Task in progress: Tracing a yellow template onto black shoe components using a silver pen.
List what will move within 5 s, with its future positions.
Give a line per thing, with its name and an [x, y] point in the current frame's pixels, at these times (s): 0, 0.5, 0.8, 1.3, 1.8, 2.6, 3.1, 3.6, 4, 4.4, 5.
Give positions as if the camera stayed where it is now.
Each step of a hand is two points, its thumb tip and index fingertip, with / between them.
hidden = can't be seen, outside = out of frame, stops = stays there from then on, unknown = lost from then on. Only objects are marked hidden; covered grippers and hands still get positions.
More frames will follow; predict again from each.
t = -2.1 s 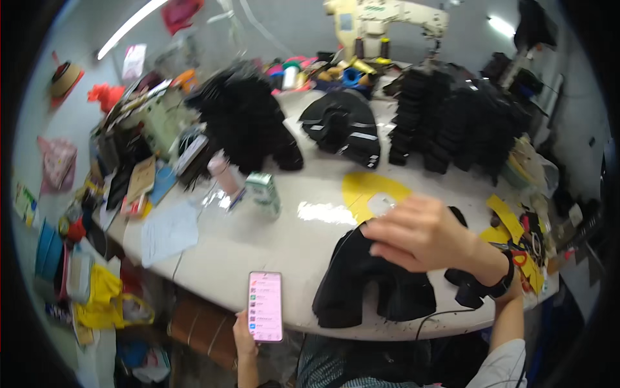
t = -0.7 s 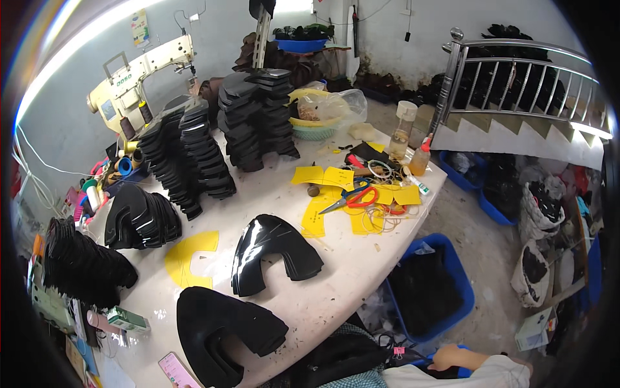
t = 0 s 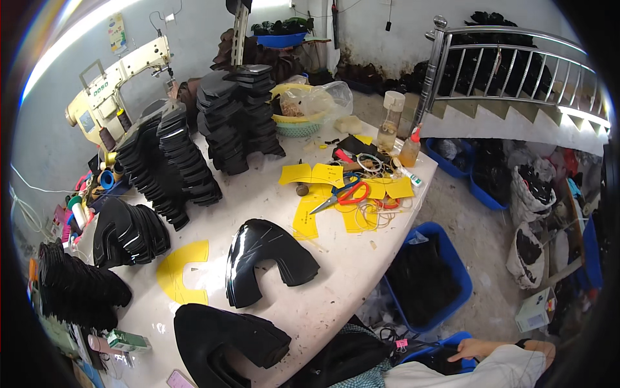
smartphone with pink screen: [179, 381] outside outside stops
yellow U-shaped template: [171, 269] [171, 269] [171, 269] [171, 269] [171, 269] [172, 271] [173, 271] [153, 303] [190, 335] [195, 339] [195, 339]
silver pen: hidden hidden hidden [321, 246] [309, 232] [294, 277] [295, 289] [313, 281] [301, 283] [378, 294] hidden
black U-shaped shoe piece: [215, 330] [215, 330] [215, 330] [219, 328] [217, 332] [263, 345] stops
stack of black shoe pieces: [217, 337] [217, 337] [217, 337] [221, 334] [220, 337] [245, 347] stops
left hand: outside outside outside [226, 370]/[186, 346] [215, 366]/[191, 346] [203, 308]/[193, 297] [208, 311]/[198, 291] [185, 317]/[176, 301] [222, 387]/[233, 372] outside outside
right hand: [431, 376]/[437, 366] [444, 352]/[448, 340] [437, 328]/[439, 316] [317, 251]/[318, 246] [312, 236]/[312, 228] [297, 279]/[295, 276] [297, 293]/[295, 290] [315, 285]/[315, 284] [305, 288]/[304, 286] [372, 297]/[375, 297] [429, 311]/[432, 312]

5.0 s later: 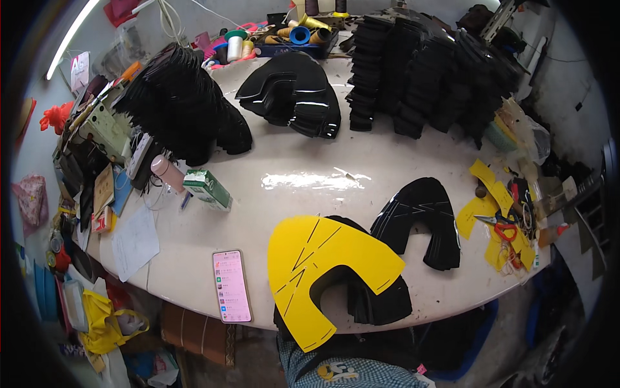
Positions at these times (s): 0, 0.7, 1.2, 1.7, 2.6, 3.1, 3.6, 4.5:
silver pen: hidden hidden [463, 325] [301, 351] [303, 351] hidden hidden [304, 365]
left hand: [265, 379]/[268, 375] outside [271, 382]/[277, 378] [295, 384]/[302, 378] [300, 370]/[301, 365] [306, 366]/[301, 364] [302, 371]/[297, 366] outside/[310, 387]
right hand: [439, 361]/[438, 364] [447, 372]/[449, 373] [459, 335]/[464, 334] [306, 356]/[303, 354] [304, 361]/[308, 364] [301, 370]/[318, 365] [297, 369]/[306, 363] [309, 373]/[311, 362]

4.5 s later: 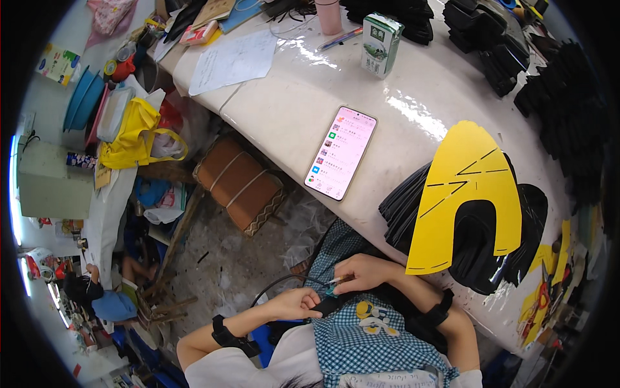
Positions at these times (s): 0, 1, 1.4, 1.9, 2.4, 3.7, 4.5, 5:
silver pen: [338, 280] [334, 305] [333, 310] [333, 297] [422, 301] hidden [399, 301] [410, 294]
left hand: [321, 317]/[316, 306] [320, 296]/[313, 286] [319, 297]/[314, 286] [319, 299]/[311, 287] [348, 298]/[352, 285] [380, 303]/[390, 287] [389, 311]/[394, 299] [393, 303]/[399, 297]
right hand: [338, 293]/[346, 283] [340, 302]/[345, 297] [338, 305]/[341, 301] [338, 302]/[342, 289] [414, 307]/[420, 294] [405, 356]/[408, 354] [388, 319]/[396, 304] [405, 303]/[408, 304]

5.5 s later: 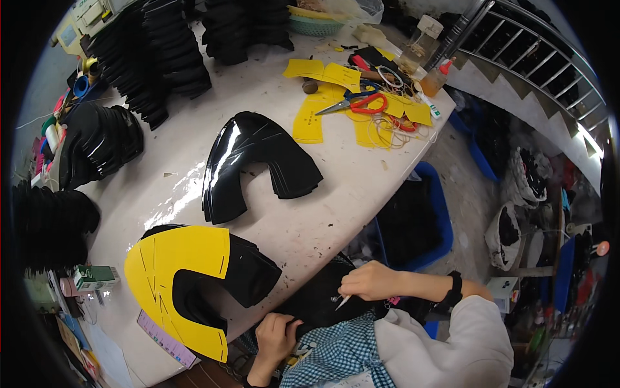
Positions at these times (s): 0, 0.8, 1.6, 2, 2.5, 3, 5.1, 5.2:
yellow U-shaped template: [163, 261] [163, 261] [181, 256] [185, 257] [184, 261] [178, 261] [188, 256] [185, 257]
silver pen: [344, 301] [394, 291] [211, 241] [238, 226] [157, 243] [178, 236] [222, 190] [200, 210]
left hand: [301, 321]/[291, 319] [315, 319]/[309, 310] [210, 298]/[166, 271] [204, 294]/[175, 266] [204, 296]/[169, 273] [205, 295]/[155, 275] [203, 296]/[170, 275] [203, 296]/[167, 275]
right hand: [346, 296]/[348, 293] [400, 294]/[401, 287] [216, 256]/[201, 222] [231, 242]/[216, 208] [164, 242]/[151, 244] [174, 271]/[179, 259] [208, 219]/[213, 211] [188, 247]/[191, 240]

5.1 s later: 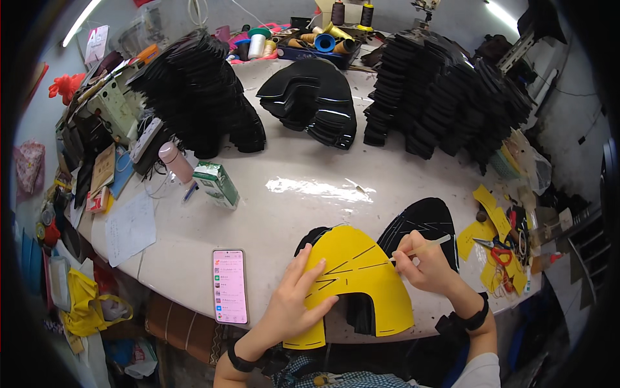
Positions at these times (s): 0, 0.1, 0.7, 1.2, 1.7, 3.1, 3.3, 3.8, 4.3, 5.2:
yellow U-shaped template: [349, 264] [346, 263] [344, 252] [343, 256] [342, 261] [341, 261] [341, 262] [345, 260] [349, 264] [264, 183]
silver pen: [422, 248] [406, 250] [334, 280] [335, 266] [367, 263] [371, 261] [374, 262] [386, 247] [387, 230] [364, 262]
left hand: [332, 299]/[321, 264] [332, 299]/[320, 262] [334, 302]/[315, 258] [331, 303]/[314, 257] [331, 301]/[313, 259] [331, 302]/[317, 263] [330, 303]/[317, 266] [329, 302]/[320, 266] [325, 300]/[317, 267] [279, 241]/[301, 216]
right hand: [395, 256]/[401, 254] [370, 263]/[375, 260] [327, 278]/[337, 272] [312, 282]/[319, 274] [337, 278]/[346, 273] [346, 275]/[356, 271] [347, 275]/[358, 271] [354, 269]/[357, 266] [387, 247]/[378, 233] [354, 255]/[355, 250]

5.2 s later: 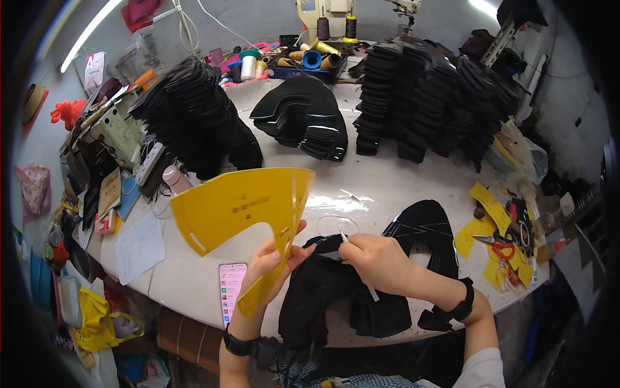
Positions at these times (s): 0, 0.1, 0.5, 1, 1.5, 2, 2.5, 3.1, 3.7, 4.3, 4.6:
yellow U-shaped template: [260, 199] [282, 197] [303, 233] [298, 222] [297, 265] [350, 271] [350, 267] [344, 267] [340, 265] [340, 266] [349, 268]
silver pen: [359, 267] [361, 270] [427, 338] [499, 215] [452, 200] [447, 209] [394, 276] [381, 272] [351, 276] [362, 256] [423, 225]
black U-shaped shoe piece: [331, 250] [333, 250] [360, 338] [472, 234] [425, 222] [421, 222] stops
left hand: [276, 250]/[296, 227] [288, 246]/[311, 226] [304, 253]/[316, 241] [301, 255]/[315, 249] [294, 290]/[291, 257] [332, 304]/[320, 274] [334, 305]/[324, 278] [335, 307]/[325, 281] [336, 306]/[325, 280] [334, 306]/[318, 280] [335, 307]/[318, 280]
right hand: [350, 261]/[350, 255] [351, 266]/[352, 261] [409, 347]/[412, 343] [481, 210]/[485, 209] [442, 203]/[444, 197] [443, 209]/[441, 210] [384, 278]/[378, 261] [376, 284]/[367, 272] [350, 283]/[343, 271] [349, 266]/[355, 263] [390, 237]/[395, 237]

